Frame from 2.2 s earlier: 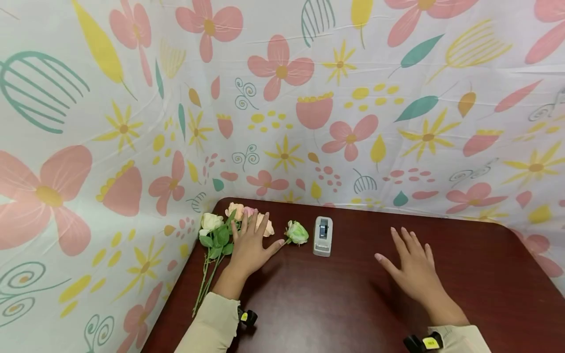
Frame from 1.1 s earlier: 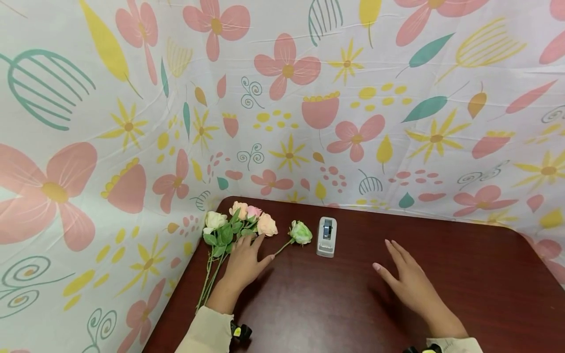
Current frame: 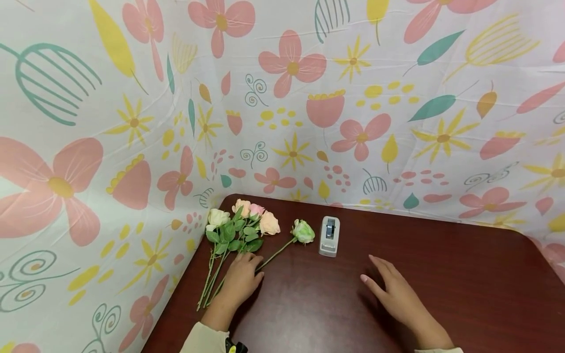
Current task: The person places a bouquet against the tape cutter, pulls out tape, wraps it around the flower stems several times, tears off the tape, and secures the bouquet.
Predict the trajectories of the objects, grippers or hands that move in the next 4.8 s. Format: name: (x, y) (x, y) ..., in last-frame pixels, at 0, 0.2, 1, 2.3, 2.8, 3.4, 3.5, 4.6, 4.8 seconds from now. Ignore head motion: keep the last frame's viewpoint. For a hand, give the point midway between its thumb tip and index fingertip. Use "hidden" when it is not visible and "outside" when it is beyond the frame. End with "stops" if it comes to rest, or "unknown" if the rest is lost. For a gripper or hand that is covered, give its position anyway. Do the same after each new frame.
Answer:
left hand: (272, 266) (270, 269) (257, 276) (239, 280) (237, 271) (237, 271) (237, 271) (238, 270) (242, 271)
right hand: (375, 265) (372, 266) (362, 266) (344, 270) (333, 271) (325, 273) (323, 274) (310, 278) (308, 278)

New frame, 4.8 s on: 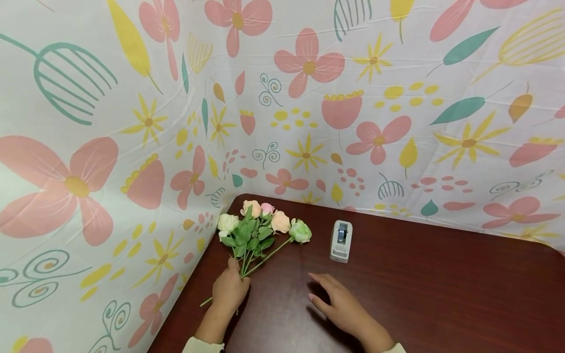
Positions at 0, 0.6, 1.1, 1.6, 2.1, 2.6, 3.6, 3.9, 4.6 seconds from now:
bouquet of artificial roses: (249, 244) (253, 242) (265, 238) (278, 234) (286, 231) (292, 238) (295, 243) (292, 239) (292, 232)
left hand: (251, 272) (260, 270) (271, 266) (284, 264) (296, 262) (301, 267) (304, 265) (308, 264) (323, 248)
right hand: (318, 284) (313, 284) (305, 286) (295, 290) (296, 288) (298, 293) (303, 300) (307, 297) (321, 293)

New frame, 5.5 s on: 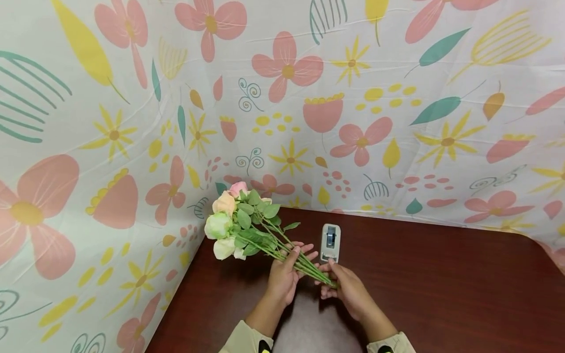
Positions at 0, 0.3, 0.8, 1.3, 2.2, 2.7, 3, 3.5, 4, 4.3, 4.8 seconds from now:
bouquet of artificial roses: (258, 236) (261, 239) (263, 241) (265, 242) (262, 243) (251, 241) (254, 242) (262, 238) (261, 242) (261, 243) (258, 250)
left hand: (310, 246) (315, 249) (324, 257) (330, 262) (337, 266) (326, 258) (328, 259) (330, 260) (311, 246) (305, 245) (301, 251)
right hand: (332, 266) (338, 261) (348, 260) (349, 260) (345, 258) (343, 261) (331, 278) (330, 279) (335, 282) (336, 285) (334, 288)

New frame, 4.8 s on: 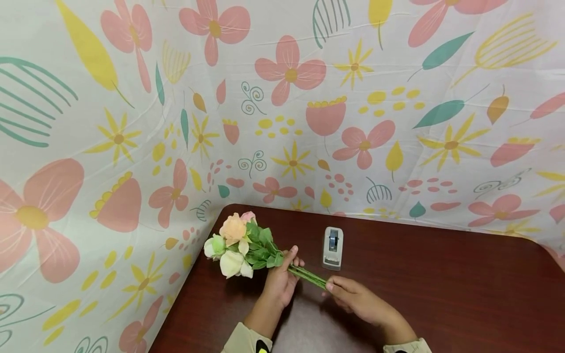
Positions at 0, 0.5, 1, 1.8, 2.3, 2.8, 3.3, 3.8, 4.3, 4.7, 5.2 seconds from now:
bouquet of artificial roses: (260, 253) (263, 255) (268, 258) (281, 255) (275, 264) (266, 279) (268, 278) (269, 277) (267, 274) stops
left hand: (303, 253) (301, 257) (316, 263) (336, 289) (328, 284) (324, 293) (325, 289) (326, 289) (324, 288) (330, 282) (325, 276)
right hand: (336, 292) (326, 293) (325, 290) (338, 286) (338, 294) (338, 295) (344, 292) (344, 293) (337, 291) (337, 292) (336, 287)

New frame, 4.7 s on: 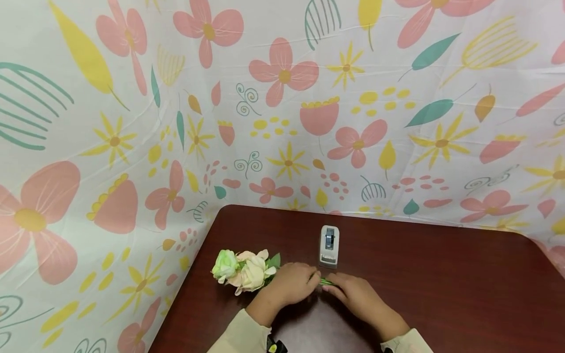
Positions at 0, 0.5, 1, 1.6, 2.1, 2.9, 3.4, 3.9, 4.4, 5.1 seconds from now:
left hand: (326, 279) (322, 274) (322, 269) (326, 266) stops
right hand: (333, 289) (333, 284) (342, 257) (339, 256) (339, 255) (340, 255) (340, 255) (341, 259) (341, 266) (336, 272)

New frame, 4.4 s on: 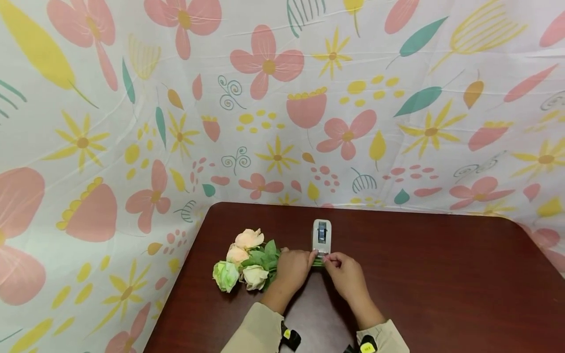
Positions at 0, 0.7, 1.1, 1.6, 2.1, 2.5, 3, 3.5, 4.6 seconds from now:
right hand: (334, 260) (330, 267) (328, 268) (326, 269) (329, 267) (332, 261) (332, 259) stops

